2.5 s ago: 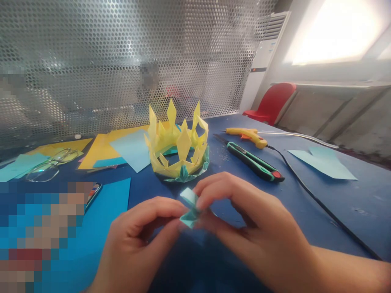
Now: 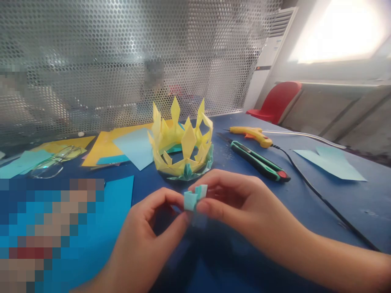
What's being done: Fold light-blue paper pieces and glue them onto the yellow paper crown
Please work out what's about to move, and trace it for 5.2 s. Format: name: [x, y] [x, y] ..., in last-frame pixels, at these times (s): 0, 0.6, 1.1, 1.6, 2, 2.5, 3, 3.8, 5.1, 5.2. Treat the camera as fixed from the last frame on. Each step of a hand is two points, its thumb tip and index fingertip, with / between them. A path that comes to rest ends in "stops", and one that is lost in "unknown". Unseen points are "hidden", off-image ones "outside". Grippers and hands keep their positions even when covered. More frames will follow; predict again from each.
folded light-blue paper piece: [195, 199] [198, 217] [199, 210] [195, 207] [194, 207] [197, 205] [196, 217] [193, 215] [182, 205] [183, 206]
left hand: [192, 207]/[192, 210] [199, 213]/[187, 194] [190, 209]/[195, 197] [182, 212]/[192, 213] [189, 208]/[186, 190] [191, 213]/[203, 198] [189, 208]/[205, 197] [193, 210]/[208, 216] [192, 199]/[191, 209] [190, 199]/[190, 212]
right hand: [190, 208]/[194, 198] [194, 212]/[201, 197] [206, 195]/[194, 176] [212, 206]/[195, 222] [209, 207]/[199, 220] [217, 204]/[198, 221] [208, 203]/[199, 208] [208, 198]/[206, 206] [207, 205]/[195, 203] [202, 207]/[195, 203]

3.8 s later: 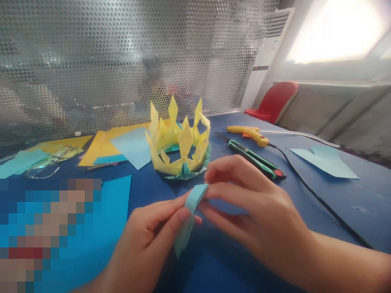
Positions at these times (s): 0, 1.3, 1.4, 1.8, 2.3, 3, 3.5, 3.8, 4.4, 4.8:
folded light-blue paper piece: [189, 213] [179, 204] [180, 204] [182, 221] [179, 217] [182, 229] [182, 228] [181, 224] [180, 214] [178, 204]
left hand: [190, 208]/[205, 213] [188, 198]/[188, 207] [187, 197]/[187, 210] [187, 205]/[182, 228] [185, 207]/[184, 210] [193, 208]/[178, 206] [183, 212]/[180, 196] [194, 218]/[179, 192] [195, 216]/[179, 189] [192, 205]/[188, 209]
right hand: [205, 196]/[202, 204] [203, 203]/[191, 201] [198, 205]/[192, 201] [193, 220]/[183, 223] [188, 217]/[184, 205] [174, 220]/[187, 215] [173, 212]/[187, 215] [176, 213]/[186, 217] [174, 209]/[194, 215] [180, 204]/[182, 197]

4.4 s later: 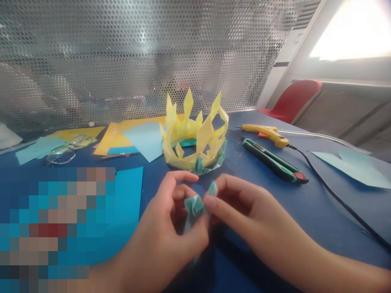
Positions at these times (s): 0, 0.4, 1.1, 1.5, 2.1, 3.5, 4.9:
folded light-blue paper piece: [200, 208] [197, 198] [204, 196] [207, 205] [212, 200] [204, 217] [208, 194]
left hand: [216, 212]/[198, 183] [212, 201]/[207, 204] [217, 202]/[212, 213] [218, 212]/[214, 221] [218, 203]/[214, 208] [216, 213]/[204, 237] [207, 192]/[205, 191]
right hand: [197, 203]/[216, 211] [201, 198]/[202, 191] [198, 200]/[213, 204] [202, 200]/[211, 208] [204, 197]/[218, 193] [205, 209]/[213, 221] [209, 195]/[212, 202]

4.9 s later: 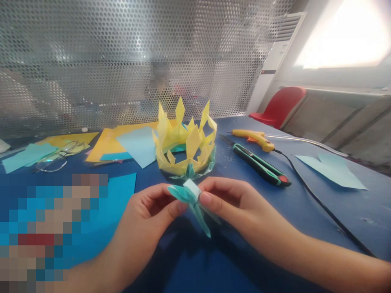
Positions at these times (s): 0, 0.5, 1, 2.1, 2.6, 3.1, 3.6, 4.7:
folded light-blue paper piece: [193, 199] [194, 205] [195, 212] [195, 210] [177, 202] [169, 195] stops
yellow hot glue gun: [254, 138] [254, 138] [254, 138] [254, 138] [255, 136] [272, 119] [250, 123] [223, 162]
left hand: [193, 197]/[191, 196] [195, 199]/[189, 202] [197, 204]/[183, 214] [198, 203]/[206, 203] [182, 185]/[174, 193] [169, 177]/[171, 200] [165, 180]/[170, 191] [168, 179]/[172, 194]
right hand: [192, 201]/[197, 208] [190, 209]/[194, 200] [185, 216]/[193, 214] [192, 202]/[199, 224] [263, 132]/[266, 133] [261, 129]/[263, 125] [239, 134]/[235, 134] [214, 165]/[216, 160]

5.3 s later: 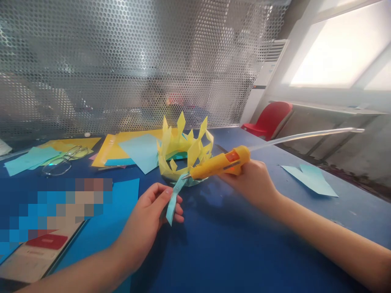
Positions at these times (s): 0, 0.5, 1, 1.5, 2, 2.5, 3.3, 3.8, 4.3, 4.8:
yellow hot glue gun: [224, 164] [224, 164] [220, 170] [222, 166] [220, 173] [219, 177] [221, 175] [223, 171] [219, 178] [221, 169]
right hand: [217, 169]/[219, 164] [216, 167]/[220, 164] [213, 170]/[220, 168] [218, 167]/[223, 162] [215, 172]/[222, 168] [212, 173]/[221, 172] [217, 171]/[221, 174] [222, 169]/[223, 168] [217, 173]/[219, 177] [220, 170]/[225, 168]

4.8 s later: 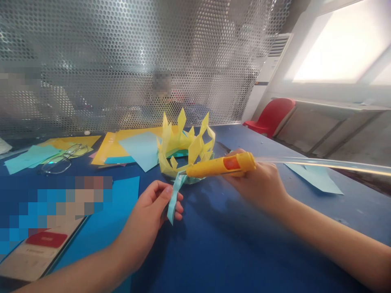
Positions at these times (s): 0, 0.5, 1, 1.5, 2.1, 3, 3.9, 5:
yellow hot glue gun: [224, 166] [221, 177] [224, 172] [228, 168] [230, 181] [238, 175] [230, 186] [256, 143]
right hand: [222, 167]/[227, 165] [220, 169]/[222, 176] [217, 167]/[226, 167] [224, 161]/[229, 165] [224, 168]/[230, 176] [226, 162]/[235, 171] [222, 169]/[230, 180] [230, 151]/[241, 155]

